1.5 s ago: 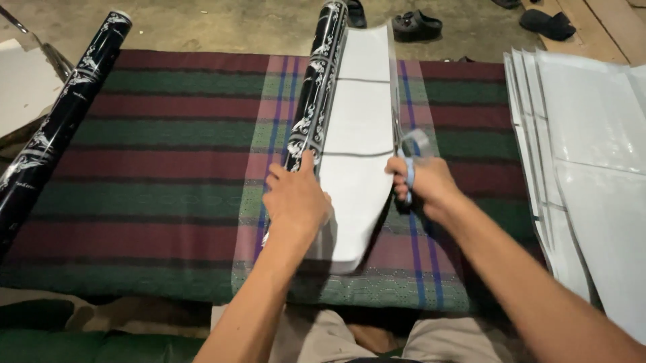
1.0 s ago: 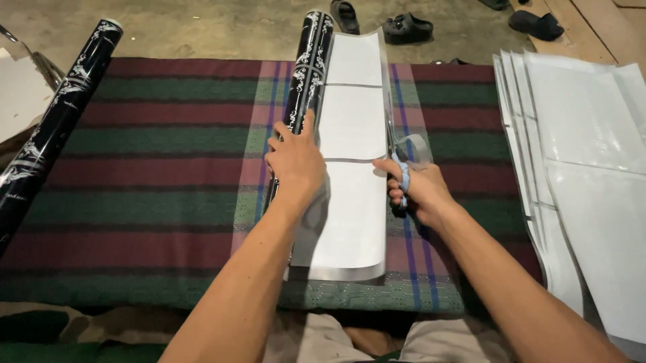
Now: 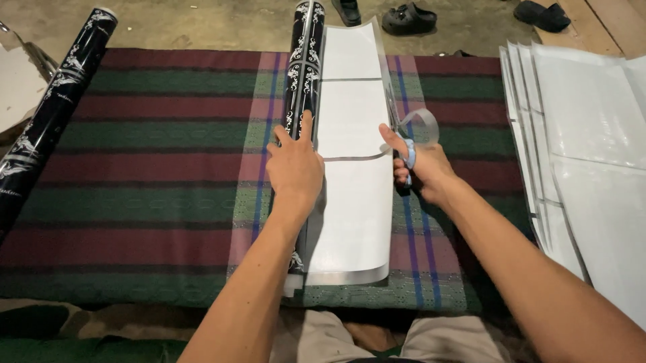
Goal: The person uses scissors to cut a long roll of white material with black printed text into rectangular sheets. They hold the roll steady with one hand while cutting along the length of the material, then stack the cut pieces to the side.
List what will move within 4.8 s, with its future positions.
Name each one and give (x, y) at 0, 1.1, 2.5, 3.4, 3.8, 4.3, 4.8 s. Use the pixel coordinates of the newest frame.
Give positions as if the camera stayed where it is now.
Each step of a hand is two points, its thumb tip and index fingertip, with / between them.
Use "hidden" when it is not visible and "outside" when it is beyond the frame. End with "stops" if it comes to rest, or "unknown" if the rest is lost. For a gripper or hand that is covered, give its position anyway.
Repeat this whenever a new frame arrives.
black printed roll with white backing: (307, 121) (304, 122) (299, 147) (294, 151) (294, 151) stops
blue-handled scissors: (403, 139) (396, 118) (398, 135) (397, 132) (395, 118) (396, 117) (393, 109)
left hand: (312, 155)/(303, 116) (311, 155)/(303, 118) (303, 183)/(290, 148) (304, 144)/(289, 104) (307, 147)/(289, 104) (311, 147)/(315, 125) (314, 150)/(316, 125)
right hand: (378, 128)/(393, 153) (374, 104)/(387, 129) (378, 143)/(390, 151) (376, 135)/(390, 148) (371, 118)/(385, 136) (370, 111)/(383, 132) (369, 101)/(384, 123)

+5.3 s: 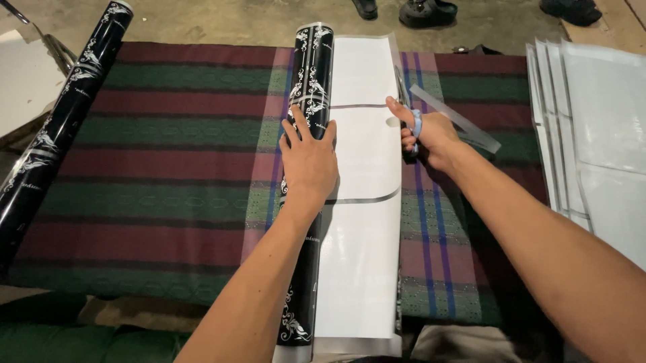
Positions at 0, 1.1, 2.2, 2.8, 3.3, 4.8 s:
black printed roll with white backing: (311, 156) (307, 170) stops
blue-handled scissors: (409, 107) (410, 110) (412, 101) (410, 89) (410, 86) (423, 77)
left hand: (328, 150)/(329, 127) (317, 160)/(323, 142) (324, 165)/(321, 144) stops
right hand: (385, 99)/(400, 123) (391, 118)/(403, 122) (388, 93)/(402, 112) (387, 79)/(401, 103) (388, 74)/(400, 101) (398, 76)/(414, 95)

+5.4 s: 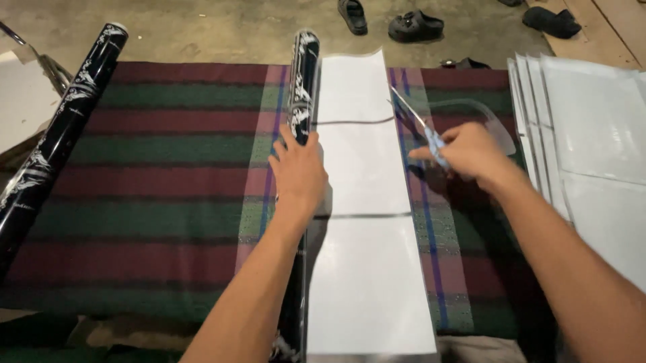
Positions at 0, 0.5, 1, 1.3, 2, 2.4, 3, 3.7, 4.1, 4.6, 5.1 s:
black printed roll with white backing: (305, 171) (299, 165) (300, 169) (302, 166) (299, 166) (299, 165) (300, 162) (276, 133) (287, 110) (279, 111) (271, 106)
blue-handled scissors: (426, 129) (438, 138) (442, 76) (425, 110) (436, 145) (427, 123) (406, 144) (426, 150) (446, 131) (444, 155) (460, 137)
translucent trimmed strip: (479, 109) (469, 110) (463, 110) (435, 109) (435, 109) hidden hidden hidden hidden hidden hidden
left hand: (312, 165)/(313, 143) (314, 165)/(313, 134) (313, 168)/(314, 134) (315, 168)/(317, 136) (312, 175)/(306, 132) (312, 175)/(304, 132) (308, 169)/(305, 121) (288, 206)/(270, 144) (290, 163)/(276, 111) (287, 202)/(255, 147) (269, 202)/(253, 147)
right hand: (421, 159)/(427, 151) (434, 168)/(456, 172) (418, 95)/(456, 99) (420, 133)/(436, 130) (417, 156)/(427, 164) (428, 139)/(430, 136) (395, 172)/(416, 165) (420, 191)/(435, 170) (431, 168)/(451, 155) (438, 193)/(451, 174) (449, 173)/(467, 158)

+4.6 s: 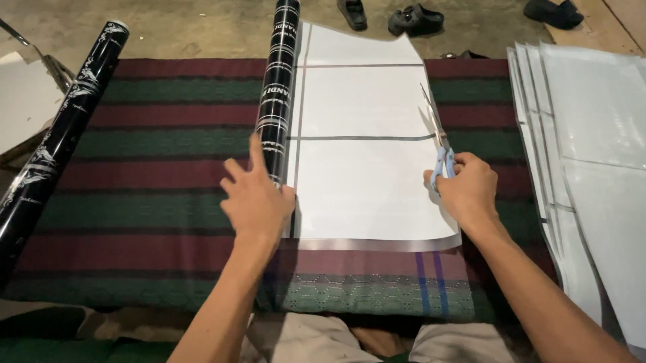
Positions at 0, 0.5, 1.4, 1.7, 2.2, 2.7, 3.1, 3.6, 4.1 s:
black printed roll with white backing: (276, 101) (268, 97) (308, 71) (308, 75) (310, 87) (309, 91) (310, 94) stops
blue-handled scissors: (441, 143) (457, 126) (377, 173) (373, 186) (373, 216) (372, 233) (366, 221) (366, 216) (365, 214)
left hand: (285, 192)/(253, 137) (267, 192)/(251, 137) (325, 136)/(316, 104) (335, 150)/(322, 124) (351, 171)/(337, 149) stops
right hand: (436, 182)/(449, 163) (447, 162)/(465, 146) (359, 203)/(377, 193) (352, 207)/(369, 216) (355, 213)/(360, 243) (355, 230)/(364, 261) (345, 221)/(355, 247) (348, 218)/(354, 240) (350, 211)/(354, 239)

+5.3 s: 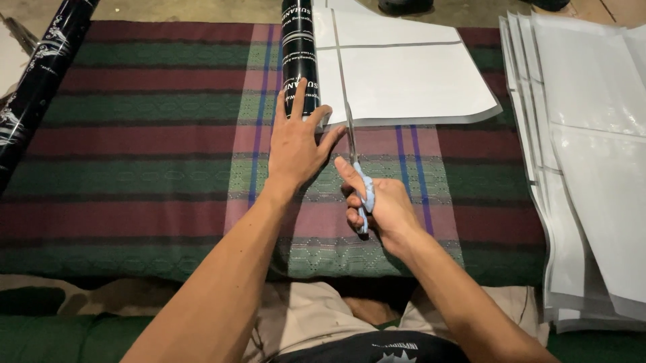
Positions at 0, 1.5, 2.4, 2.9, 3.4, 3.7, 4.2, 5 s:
blue-handled scissors: (356, 165) (356, 169) (355, 154) (353, 140) (353, 129) (353, 127) (353, 120) (349, 107)
left hand: (345, 128)/(328, 113) (341, 132)/(329, 113) (333, 129)/(327, 113) stops
right hand: (337, 162)/(344, 192) (334, 170)/(345, 197) (334, 153)/(344, 180) (336, 135)/(345, 163) (336, 124)/(345, 150) (335, 121)/(346, 149) (333, 112)/(347, 138) (327, 94)/(342, 129)

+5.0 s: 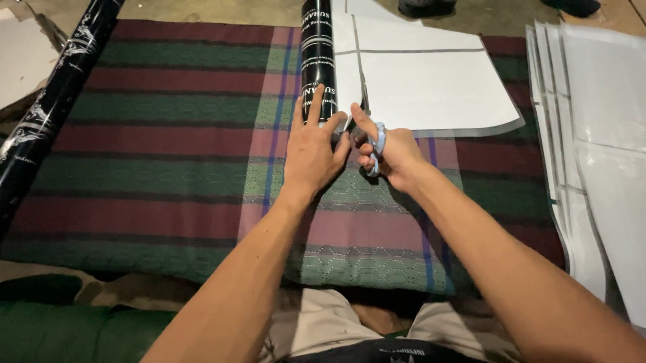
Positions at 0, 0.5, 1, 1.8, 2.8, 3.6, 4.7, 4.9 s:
blue-handled scissors: (368, 117) (372, 105) (368, 118) (366, 103) (365, 87) (368, 76) stops
right hand: (347, 104)/(360, 139) (356, 69)/(355, 124) (348, 109)/(358, 137) (345, 93)/(354, 130) (348, 72)/(354, 114) (348, 55)/(355, 100) (346, 67)/(357, 105) (346, 64)/(355, 103)

